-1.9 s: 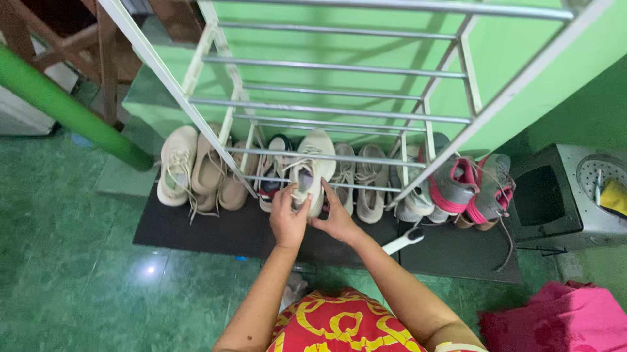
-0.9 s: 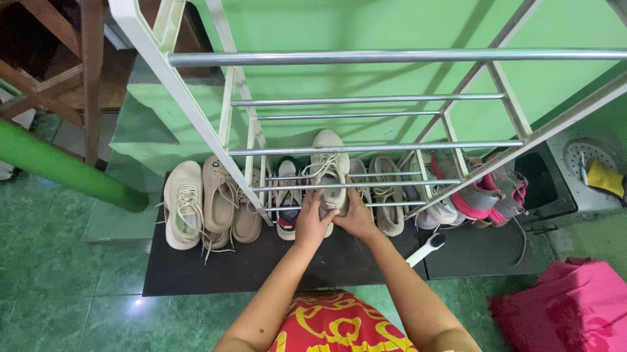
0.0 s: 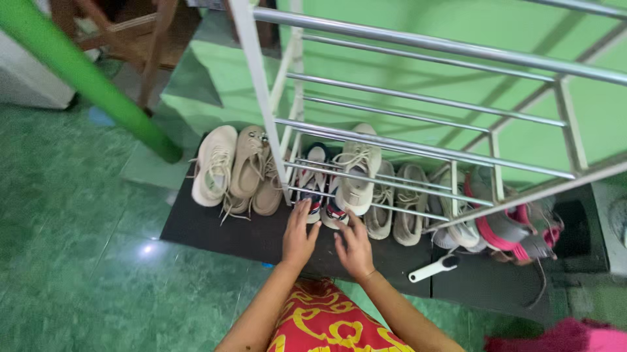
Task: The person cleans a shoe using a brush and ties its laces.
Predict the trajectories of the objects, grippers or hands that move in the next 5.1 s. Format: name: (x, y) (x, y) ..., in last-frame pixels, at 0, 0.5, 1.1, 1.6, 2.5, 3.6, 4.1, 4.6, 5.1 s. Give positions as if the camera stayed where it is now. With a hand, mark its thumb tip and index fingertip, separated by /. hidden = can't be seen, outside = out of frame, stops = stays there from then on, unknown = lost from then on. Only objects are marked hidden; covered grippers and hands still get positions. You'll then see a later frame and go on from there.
cream lace-up sneaker: (215, 165) (215, 165) (218, 180) (207, 179) (244, 253) (328, 280) (330, 279) (332, 287) (334, 286)
left hand: (319, 223)/(308, 199) (248, 221)/(221, 205) (224, 203)/(199, 185) (212, 204)/(198, 187) (253, 286)/(239, 259) (324, 297)/(333, 278) (327, 256)/(329, 267) (345, 278)/(344, 267) (335, 276)/(342, 274)
right hand: (336, 235)/(335, 219) (277, 239)/(268, 225) (237, 209)/(240, 186) (218, 201)/(220, 179) (261, 274)/(255, 246) (340, 301)/(348, 278) (349, 293)/(355, 293) (350, 267)/(350, 261) (357, 271)/(352, 266)

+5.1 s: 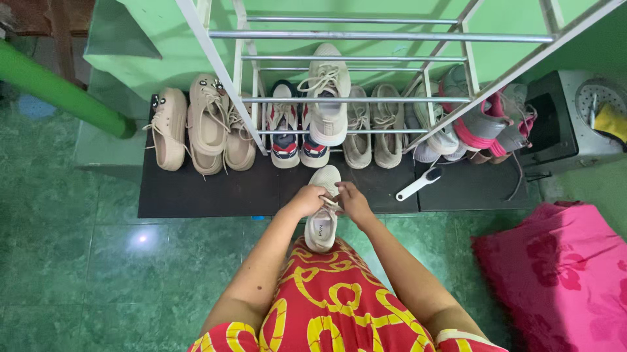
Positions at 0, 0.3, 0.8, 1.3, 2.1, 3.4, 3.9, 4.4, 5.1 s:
left hand: (323, 200)/(329, 198) (322, 195)/(328, 191) (322, 194)/(321, 191) (291, 204)/(289, 204) (318, 216)/(314, 213) (320, 200)/(323, 200) (322, 202)/(320, 195) (327, 205)/(325, 204) (322, 204)/(323, 202)
right hand: (341, 190)/(336, 187) (331, 199)/(326, 194) (337, 189)/(335, 187) (361, 199)/(362, 195) (336, 214)/(338, 210) (326, 202)/(325, 201) (327, 206)/(325, 199) (328, 205)/(331, 194) (329, 209)/(326, 206)

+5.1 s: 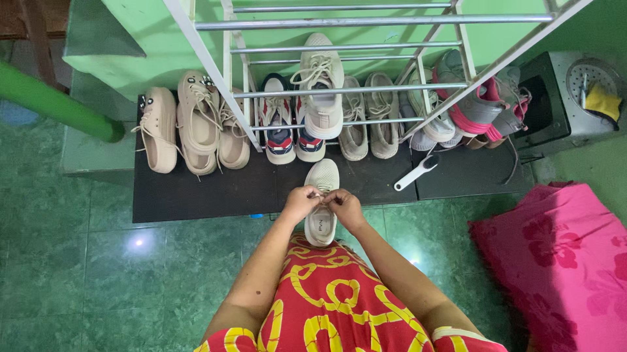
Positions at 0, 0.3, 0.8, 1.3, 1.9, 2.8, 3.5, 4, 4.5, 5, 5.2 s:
cream lace-up sneaker: (321, 202) (321, 202) (320, 203) (321, 203) (321, 204) (316, 199) (305, 199) (311, 200) (298, 213) (300, 220) (303, 218)
white shoe brush: (415, 173) (415, 173) (415, 173) (415, 173) (415, 173) (414, 165) (420, 171) (323, 208) (302, 220) (327, 211) (344, 202)
left hand: (321, 198)/(322, 196) (320, 203)/(323, 196) (322, 203)/(324, 200) (307, 211)/(303, 208) (307, 216)/(300, 212) (318, 213)/(299, 198) (310, 219)/(287, 198) (310, 220)/(292, 194) (296, 236)/(280, 210) (288, 229)/(284, 207) (290, 228)/(287, 208)
right hand: (329, 203)/(326, 201) (327, 202)/(326, 198) (328, 199)/(323, 191) (348, 195)/(349, 185) (348, 197)/(346, 191) (393, 184)/(401, 172) (408, 188)/(414, 183) (337, 222)/(333, 204) (323, 226)/(320, 211) (336, 218)/(337, 200) (351, 210)/(352, 192)

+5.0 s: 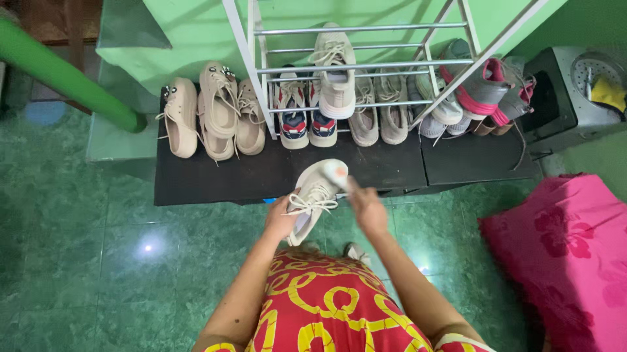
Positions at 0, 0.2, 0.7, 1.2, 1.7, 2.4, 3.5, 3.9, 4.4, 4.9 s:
cream lace-up sneaker: (313, 200) (315, 200) (324, 199) (320, 193) (324, 196) (327, 187) (329, 185) (330, 185) (327, 187) (323, 195)
white shoe brush: (342, 181) (358, 171) (373, 172) (370, 186) (389, 157) (384, 159) (352, 169) (349, 169) (369, 163) (375, 157)
left hand: (301, 209)/(298, 188) (303, 209)/(300, 190) (307, 201)/(310, 198) (299, 197)/(311, 197) (303, 200)/(309, 198) (319, 198)/(312, 179) (324, 211)/(326, 183) (326, 209)/(327, 183) (314, 198)/(312, 180) (306, 197)/(306, 192)
right hand: (349, 196)/(350, 178) (363, 188)/(365, 170) (376, 189)/(375, 171) (374, 198)/(370, 181) (389, 176)/(390, 158) (386, 177)/(387, 160) (360, 188)/(356, 169) (356, 190)/(352, 171) (371, 181)/(372, 162) (378, 176)/(378, 158)

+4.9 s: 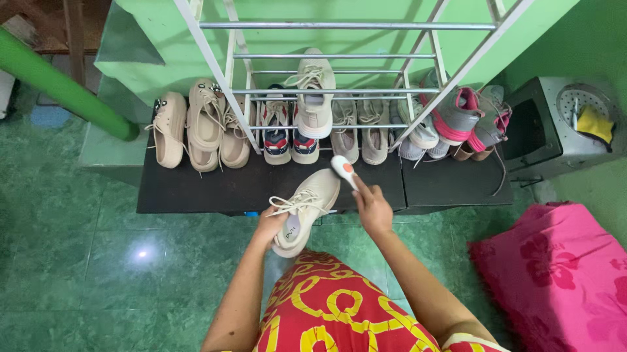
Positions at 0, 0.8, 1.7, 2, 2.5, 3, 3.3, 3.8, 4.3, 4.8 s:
cream lace-up sneaker: (306, 210) (297, 208) (297, 207) (300, 205) (306, 200) (308, 199) (309, 199) (304, 199) (286, 185) (295, 186)
white shoe brush: (348, 175) (329, 188) (333, 182) (347, 168) (331, 184) (347, 174) (316, 189) (350, 174) (337, 192) (325, 180)
left hand: (288, 212)/(289, 207) (276, 208)/(282, 203) (276, 209)/(282, 203) (281, 211)/(285, 206) (291, 208)/(288, 196) (297, 219)/(297, 196) (300, 223)/(302, 201) (289, 218)/(290, 194) (282, 206)/(268, 188) (307, 215)/(280, 197)
right hand: (354, 194)/(355, 177) (343, 207)/(339, 186) (346, 201)/(342, 181) (355, 190)/(355, 170) (343, 201)/(339, 185) (353, 189)/(353, 173) (329, 209)/(326, 190) (355, 191)/(358, 174) (335, 206)/(343, 193) (327, 205)/(331, 183)

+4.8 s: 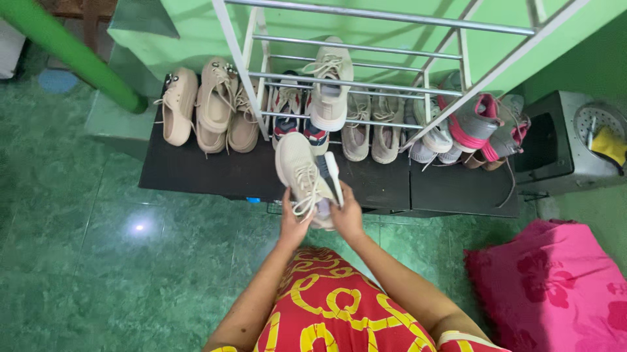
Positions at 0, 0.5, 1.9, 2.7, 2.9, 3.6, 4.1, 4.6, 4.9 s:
cream lace-up sneaker: (303, 180) (321, 197) (319, 193) (315, 189) (313, 187) (315, 193) (311, 193) (311, 198) (316, 199)
white shoe brush: (333, 177) (330, 189) (358, 184) (342, 196) (346, 189) (360, 191) (362, 185) (364, 194) (365, 183)
left hand: (311, 210)/(286, 189) (291, 192)/(279, 181) (294, 205)/(285, 193) (289, 197)/(279, 192) (286, 194)/(281, 196) (288, 203)/(279, 195) (284, 205)/(274, 195) (277, 209)/(272, 202) (280, 212)/(278, 206)
right hand: (333, 202)/(339, 180) (354, 203)/(340, 184) (360, 198)/(361, 184) (347, 216)/(347, 201) (354, 208)/(357, 193) (358, 207)/(360, 193) (362, 204)/(366, 192) (357, 207)/(369, 194) (350, 204)/(368, 185)

